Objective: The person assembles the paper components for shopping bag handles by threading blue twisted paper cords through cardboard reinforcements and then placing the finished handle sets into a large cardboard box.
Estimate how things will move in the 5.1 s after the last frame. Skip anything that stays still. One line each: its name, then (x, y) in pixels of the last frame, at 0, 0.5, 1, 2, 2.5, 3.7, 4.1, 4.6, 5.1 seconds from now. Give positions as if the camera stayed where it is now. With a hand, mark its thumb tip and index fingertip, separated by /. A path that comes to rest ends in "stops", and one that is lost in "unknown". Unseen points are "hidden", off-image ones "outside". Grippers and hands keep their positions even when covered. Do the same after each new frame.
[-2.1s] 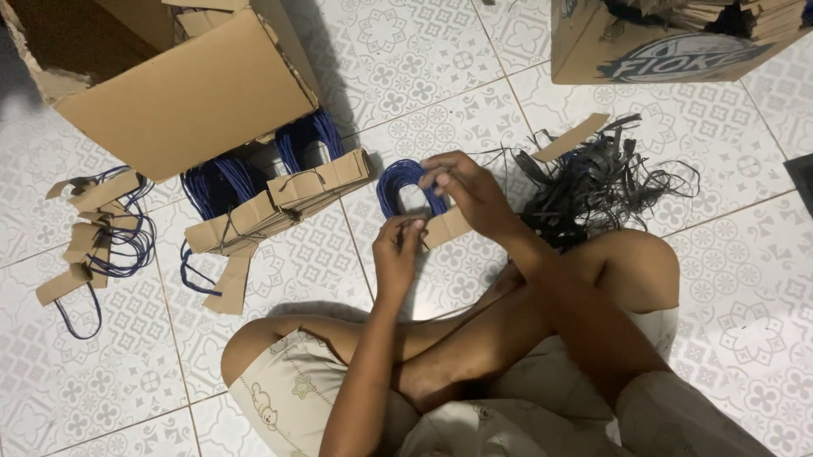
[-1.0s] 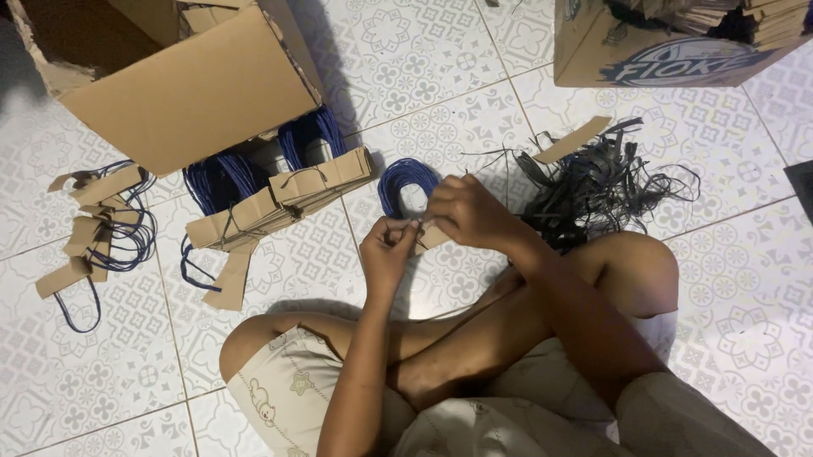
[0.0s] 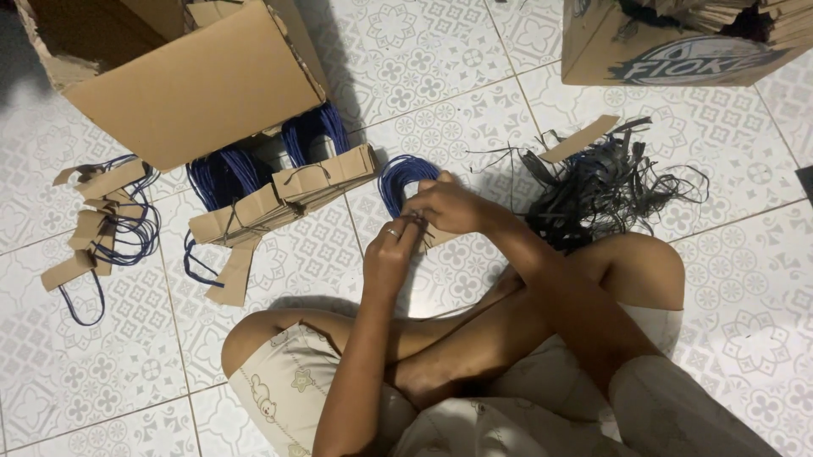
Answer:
stacked bundle of blue cord handles with cardboard strips: (419, 203) (418, 204) (420, 206) (419, 213) (409, 212) (408, 218) (410, 218) (408, 211) (407, 212)
thin black tying strip: (422, 225) (420, 218) (420, 219) (424, 225) (404, 231) stops
left hand: (418, 225)/(420, 226) (419, 222)/(415, 230) (418, 221)/(412, 227) (430, 266)/(431, 258) (383, 271)/(386, 261) (405, 269)/(400, 272) (408, 270)/(409, 269) (384, 262)/(390, 267) (399, 263)/(396, 263)
right hand: (424, 211)/(409, 216) (439, 208)/(417, 215) (434, 210)/(421, 215) (408, 184)/(408, 187) (419, 189)/(421, 193) (393, 178)/(396, 182) stops

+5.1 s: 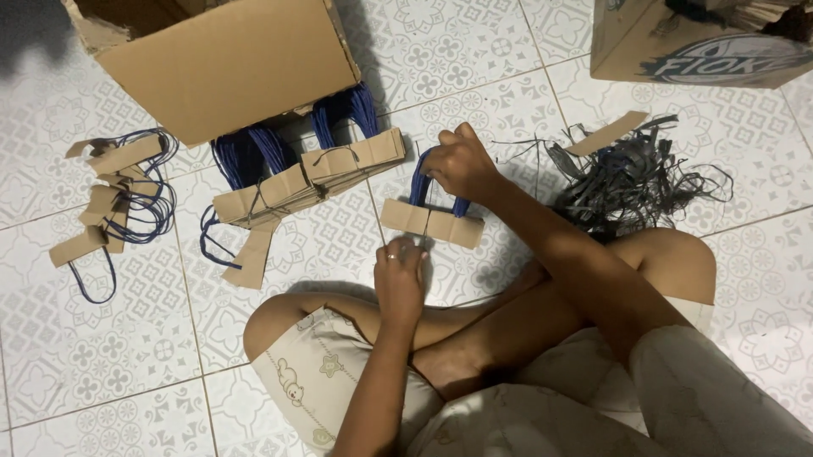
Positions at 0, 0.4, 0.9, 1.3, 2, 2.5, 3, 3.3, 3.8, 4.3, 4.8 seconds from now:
left hand: (426, 253)/(422, 254) (438, 257)/(435, 255) (436, 246)/(440, 253) (415, 220)/(433, 227) (431, 218)/(433, 218) (432, 218)/(442, 217) (434, 225)/(447, 217) (430, 216)/(440, 216) (419, 210)/(424, 216) (425, 212)/(430, 216) (428, 213)/(432, 218)
right hand: (423, 169)/(429, 173) (418, 157)/(425, 163) (421, 154)/(424, 160) (420, 164)/(419, 172) (420, 223)/(420, 229) (443, 194)/(432, 204) (437, 202)/(434, 209) (448, 202)/(442, 212) (440, 210)/(438, 211) (450, 188)/(444, 175) (435, 211)/(430, 209)

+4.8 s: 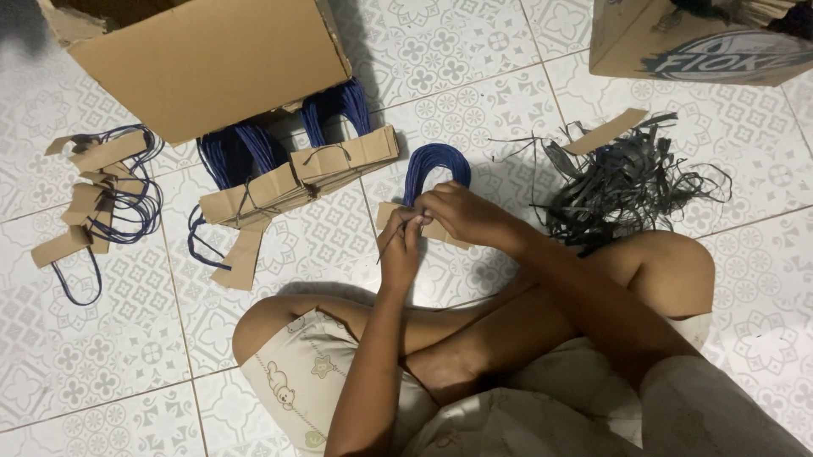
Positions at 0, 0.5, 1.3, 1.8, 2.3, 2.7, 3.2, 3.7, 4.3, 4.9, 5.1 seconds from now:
left hand: (420, 215)/(425, 220) (418, 212)/(423, 218) (420, 214)/(422, 218) (417, 215)/(420, 219) (418, 214)/(421, 217) (417, 215)/(420, 220) (413, 213)/(417, 219) (412, 211)/(416, 212) (409, 207)/(417, 212) (415, 227)/(406, 208) (420, 224)/(402, 208)

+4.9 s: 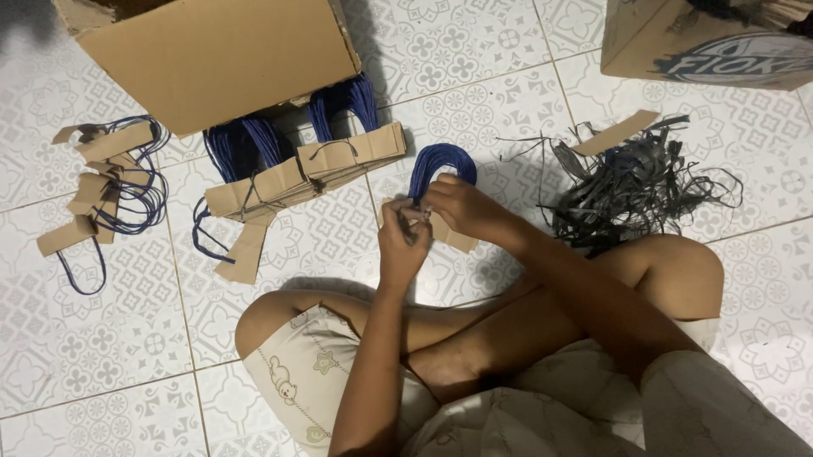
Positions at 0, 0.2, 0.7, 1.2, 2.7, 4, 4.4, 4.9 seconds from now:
stacked bundle of blue cord handles with cardboard strips: (438, 197) (437, 197) (438, 199) (436, 200) (434, 201) (374, 233) (332, 227) (302, 231)
thin black tying strip: (419, 211) (419, 210) (421, 214) (421, 218) (422, 220) (372, 260) (333, 253) (300, 259)
left hand: (420, 223)/(411, 205) (424, 220)/(408, 205) (422, 221)/(403, 209) (436, 219)/(405, 218) (421, 240)/(419, 234) (337, 235)/(323, 258) (309, 234)/(319, 240) (292, 248)/(300, 261)
right hand: (426, 204)/(429, 211) (428, 203)/(431, 208) (429, 214)/(434, 216) (424, 213)/(427, 215) (426, 195)/(420, 190) (377, 237)/(395, 181) (322, 229)/(347, 176) (320, 213)/(346, 182)

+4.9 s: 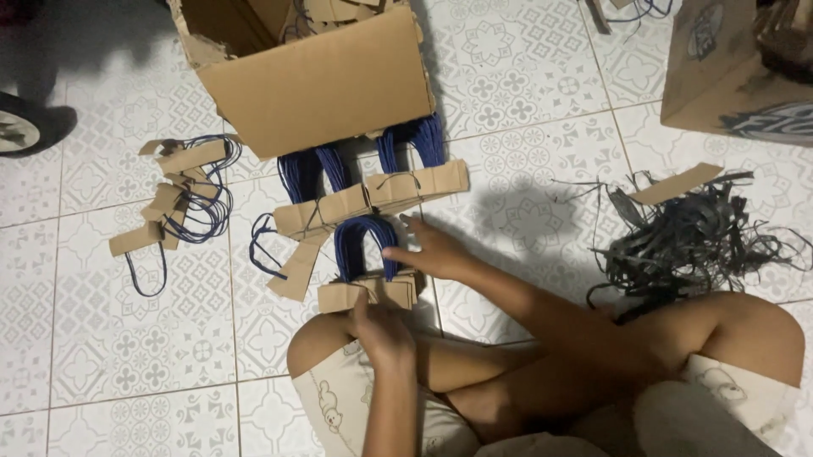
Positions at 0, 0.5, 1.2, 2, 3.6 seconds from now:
stacked bundle of blue cord handles with cardboard strips: (367, 267) (374, 250) stops
bunch of loose blue cord handles with cardboard strips: (340, 15) (340, 15) (338, 35) (346, 48) (566, 72)
left hand: (357, 283)/(356, 293) (336, 90)/(296, 35) (363, 146)/(351, 126) (363, 154)/(359, 132) (396, 176)/(362, 146)
right hand: (385, 249)/(406, 218) (384, 76)/(356, 11) (353, 30)/outside (342, 67)/outside (575, 4)/outside

